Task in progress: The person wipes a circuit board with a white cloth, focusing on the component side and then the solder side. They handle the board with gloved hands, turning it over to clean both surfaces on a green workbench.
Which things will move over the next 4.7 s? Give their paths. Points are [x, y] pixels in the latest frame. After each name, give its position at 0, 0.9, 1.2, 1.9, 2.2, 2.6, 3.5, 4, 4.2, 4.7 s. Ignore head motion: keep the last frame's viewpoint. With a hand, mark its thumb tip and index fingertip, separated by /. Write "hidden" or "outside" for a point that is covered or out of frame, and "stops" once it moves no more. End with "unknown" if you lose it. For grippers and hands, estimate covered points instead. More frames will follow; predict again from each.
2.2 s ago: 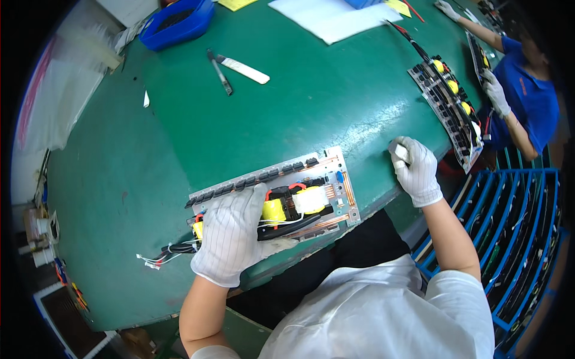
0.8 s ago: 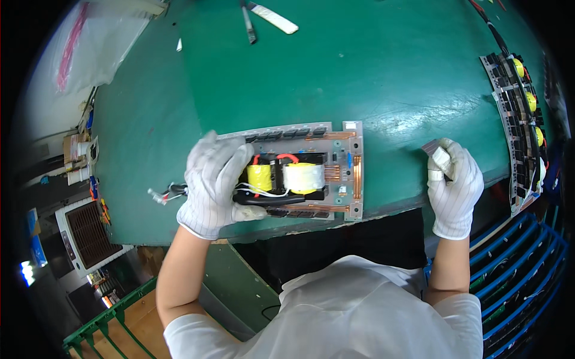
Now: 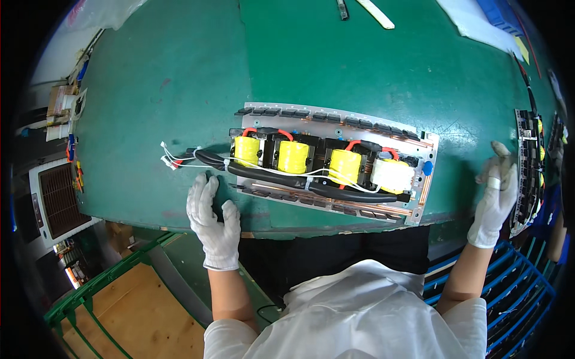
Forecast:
green circuit board with yellow transformers and wires: [329, 163] [326, 162] [324, 161] [325, 156] [325, 152] [322, 151] [328, 158] [328, 159] [318, 153] [344, 185]
small metal scraper blade with white wrapped handle: [497, 171] [464, 172] [463, 173] [463, 169] [459, 170] [456, 169] [480, 174] [470, 182] [452, 167] [498, 180]
left hand: [231, 200]/[213, 180] [291, 184]/[286, 121] [288, 180]/[288, 124] [282, 163]/[283, 120] [290, 175]/[305, 124] [285, 170]/[302, 123] [278, 169]/[268, 157] [304, 147]/[290, 146] [280, 108]/[271, 119] [138, 161]/[232, 133]
right hand: [496, 161]/[494, 142] [461, 171]/[467, 158] [459, 174]/[468, 160] [460, 167]/[467, 159] [458, 170]/[465, 161] [456, 171]/[464, 163] [468, 170]/[452, 162] [445, 173]/[448, 167] [434, 169]/[445, 152] [479, 181]/[475, 177]

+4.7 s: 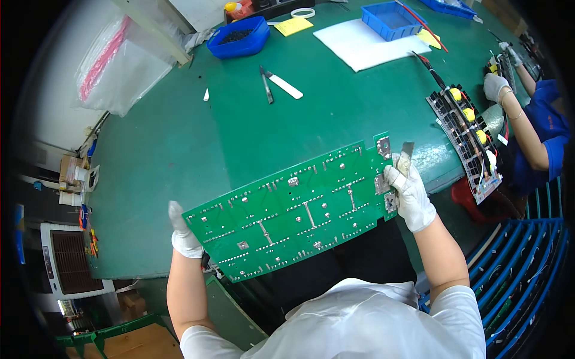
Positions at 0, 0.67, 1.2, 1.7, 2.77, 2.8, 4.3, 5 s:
green circuit board with yellow transformers and wires: [292, 213] [304, 200] [307, 193] [311, 185] [314, 194] stops
small metal scraper blade with white wrapped handle: [405, 160] [397, 168] [391, 158] [396, 143] [409, 157] [407, 158] [341, 134] [341, 135]
left hand: [160, 205]/[215, 191] [203, 170]/[230, 173] [226, 220]/[225, 202] [205, 188]/[216, 175] [197, 189]/[211, 180] [198, 188]/[212, 180] [199, 186]/[214, 179] [201, 188]/[217, 179]
right hand: [385, 170]/[384, 169] [376, 177]/[374, 181] [375, 166]/[371, 164] [381, 152]/[379, 155] [417, 136]/[404, 139] [416, 137]/[403, 139] [342, 137]/[345, 125] [341, 137]/[342, 126]

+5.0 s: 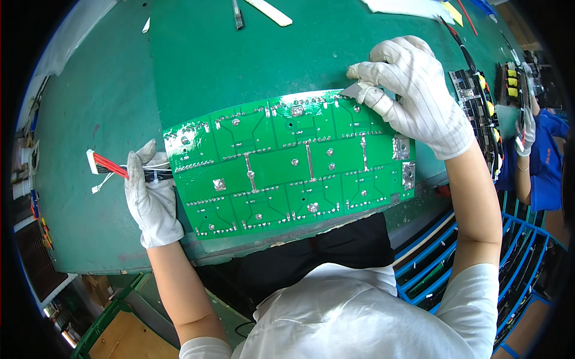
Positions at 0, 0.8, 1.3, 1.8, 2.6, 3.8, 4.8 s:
small metal scraper blade with white wrapped handle: [358, 90] [384, 47] [390, 56] [387, 58] [391, 59] [325, 91] [425, 58]
left hand: [129, 164]/[151, 145] [129, 161]/[150, 143] [128, 157]/[148, 141] [131, 162]/[147, 140] [124, 156]/[151, 136] [129, 152]/[157, 132] [129, 152]/[159, 132]
right hand: [359, 94]/[362, 78] [379, 48]/[389, 58] [377, 51]/[396, 58] [364, 60]/[393, 64] [370, 54]/[396, 61] [331, 92]/[326, 83] [400, 54]/[419, 66]

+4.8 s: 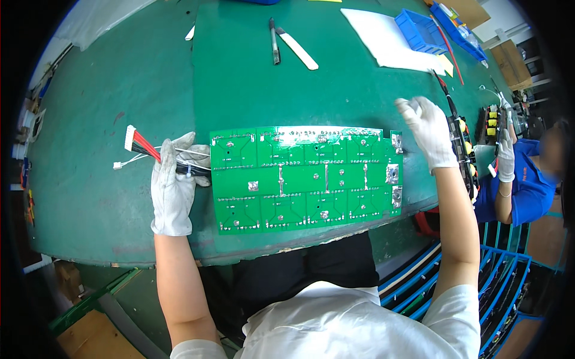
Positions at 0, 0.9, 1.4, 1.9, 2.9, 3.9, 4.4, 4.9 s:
green circuit board with yellow transformers and wires: [307, 178] [309, 174] [312, 171] [308, 171] [296, 162] [310, 172] stops
small metal scraper blade with white wrapped handle: [414, 107] hidden hidden hidden [413, 159] hidden hidden hidden
left hand: [162, 143]/[189, 135] [163, 143]/[191, 137] [168, 141]/[196, 136] [168, 143]/[193, 138] [157, 146]/[172, 137] [173, 147]/[195, 144] [176, 154]/[202, 146] [177, 154]/[202, 147]
right hand: [396, 103]/[409, 113] [394, 118]/[408, 126] [389, 118]/[410, 123] [388, 119]/[406, 124] [379, 117]/[389, 129] [393, 124]/[397, 116] [396, 121]/[404, 110] [396, 122]/[405, 109]

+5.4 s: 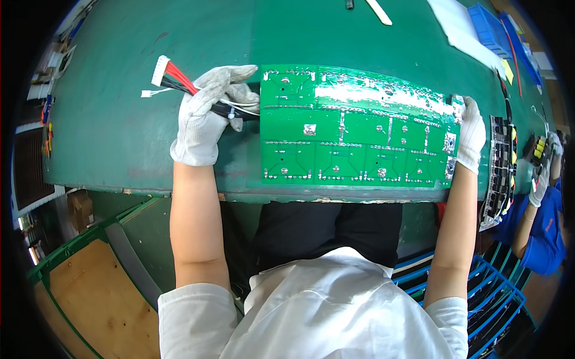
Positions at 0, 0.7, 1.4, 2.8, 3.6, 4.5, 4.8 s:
left hand: [219, 70]/[248, 69] [212, 74]/[239, 70] [201, 75]/[229, 69] [204, 74]/[233, 65] [218, 72]/[246, 65] [223, 69]/[252, 65] [223, 70]/[250, 65]

